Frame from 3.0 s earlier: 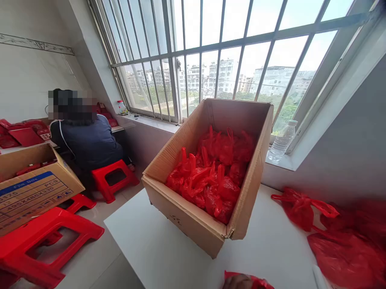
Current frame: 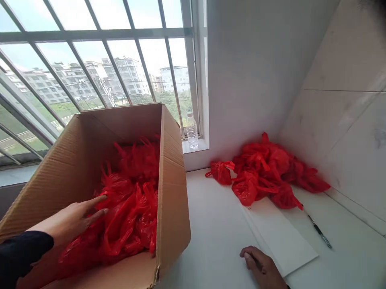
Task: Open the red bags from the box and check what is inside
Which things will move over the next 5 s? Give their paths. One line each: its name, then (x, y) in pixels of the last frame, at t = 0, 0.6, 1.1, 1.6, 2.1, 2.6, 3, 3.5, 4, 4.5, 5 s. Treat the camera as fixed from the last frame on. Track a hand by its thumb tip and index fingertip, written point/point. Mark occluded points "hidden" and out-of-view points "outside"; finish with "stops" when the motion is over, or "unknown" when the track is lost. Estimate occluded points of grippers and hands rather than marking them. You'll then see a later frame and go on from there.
open cardboard box: (112, 197) (112, 197) (112, 199) (113, 194) (130, 186) (131, 202) stops
small red plastic bag: (246, 189) (246, 189) (246, 189) (246, 189) (246, 189) (246, 189) (247, 189) (232, 241) (224, 276) (226, 284) outside
right hand: (245, 253)/(241, 259) (247, 253)/(242, 259) (247, 252)/(242, 259) (248, 253)/(243, 260) (256, 256)/(249, 263) (253, 254)/(248, 261) (257, 195)/(252, 189) (243, 285)/(229, 254) (250, 284)/(238, 257) (263, 273)/(258, 268) (263, 286)/outside

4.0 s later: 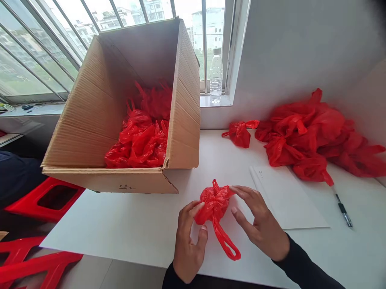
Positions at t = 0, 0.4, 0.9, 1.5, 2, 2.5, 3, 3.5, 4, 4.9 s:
small red plastic bag: (214, 203) (215, 208) (217, 213) (217, 215) (214, 218) (213, 225) (211, 239) (213, 233) (218, 232) (211, 235)
left hand: (202, 222)/(204, 204) (181, 216)/(181, 212) (187, 222)/(187, 216) (183, 237)/(185, 224) (180, 225)/(173, 221) (181, 227)/(175, 222) (176, 224)/(176, 221) (175, 223)/(185, 215) (200, 222)/(198, 239) (182, 223)/(191, 234)
right hand: (235, 209)/(230, 190) (250, 207)/(247, 204) (247, 213)/(245, 216) (258, 212)/(255, 218) (260, 214)/(258, 214) (223, 260)/(217, 265) (233, 232)/(235, 243) (222, 259)/(210, 252) (218, 230)/(212, 231) (218, 227)/(214, 227)

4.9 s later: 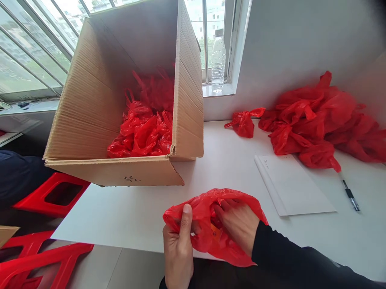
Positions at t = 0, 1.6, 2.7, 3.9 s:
small red plastic bag: (217, 222) (260, 235) (232, 217) (228, 215)
left hand: (189, 210)/(199, 220) (255, 234)/(250, 229) (232, 185)/(241, 193) (198, 233)/(202, 207)

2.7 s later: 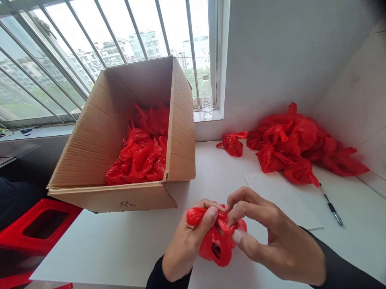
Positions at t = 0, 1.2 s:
left hand: (217, 208)/(226, 215) (193, 259)/(196, 230)
right hand: (237, 228)/(230, 224) (244, 206)/(236, 203)

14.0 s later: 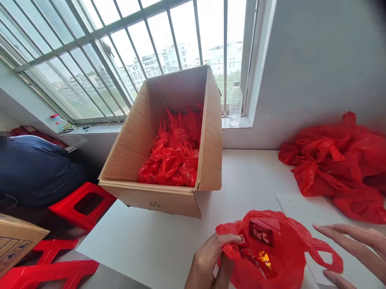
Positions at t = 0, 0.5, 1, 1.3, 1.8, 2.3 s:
small red plastic bag: (268, 249) (286, 268) (265, 273) (286, 286) (277, 272) (272, 268)
left hand: (234, 256)/(243, 244) (233, 244)/(246, 235) (295, 277)/(293, 264) (257, 225)/(274, 241) (256, 246)/(270, 241) (234, 257)/(243, 231)

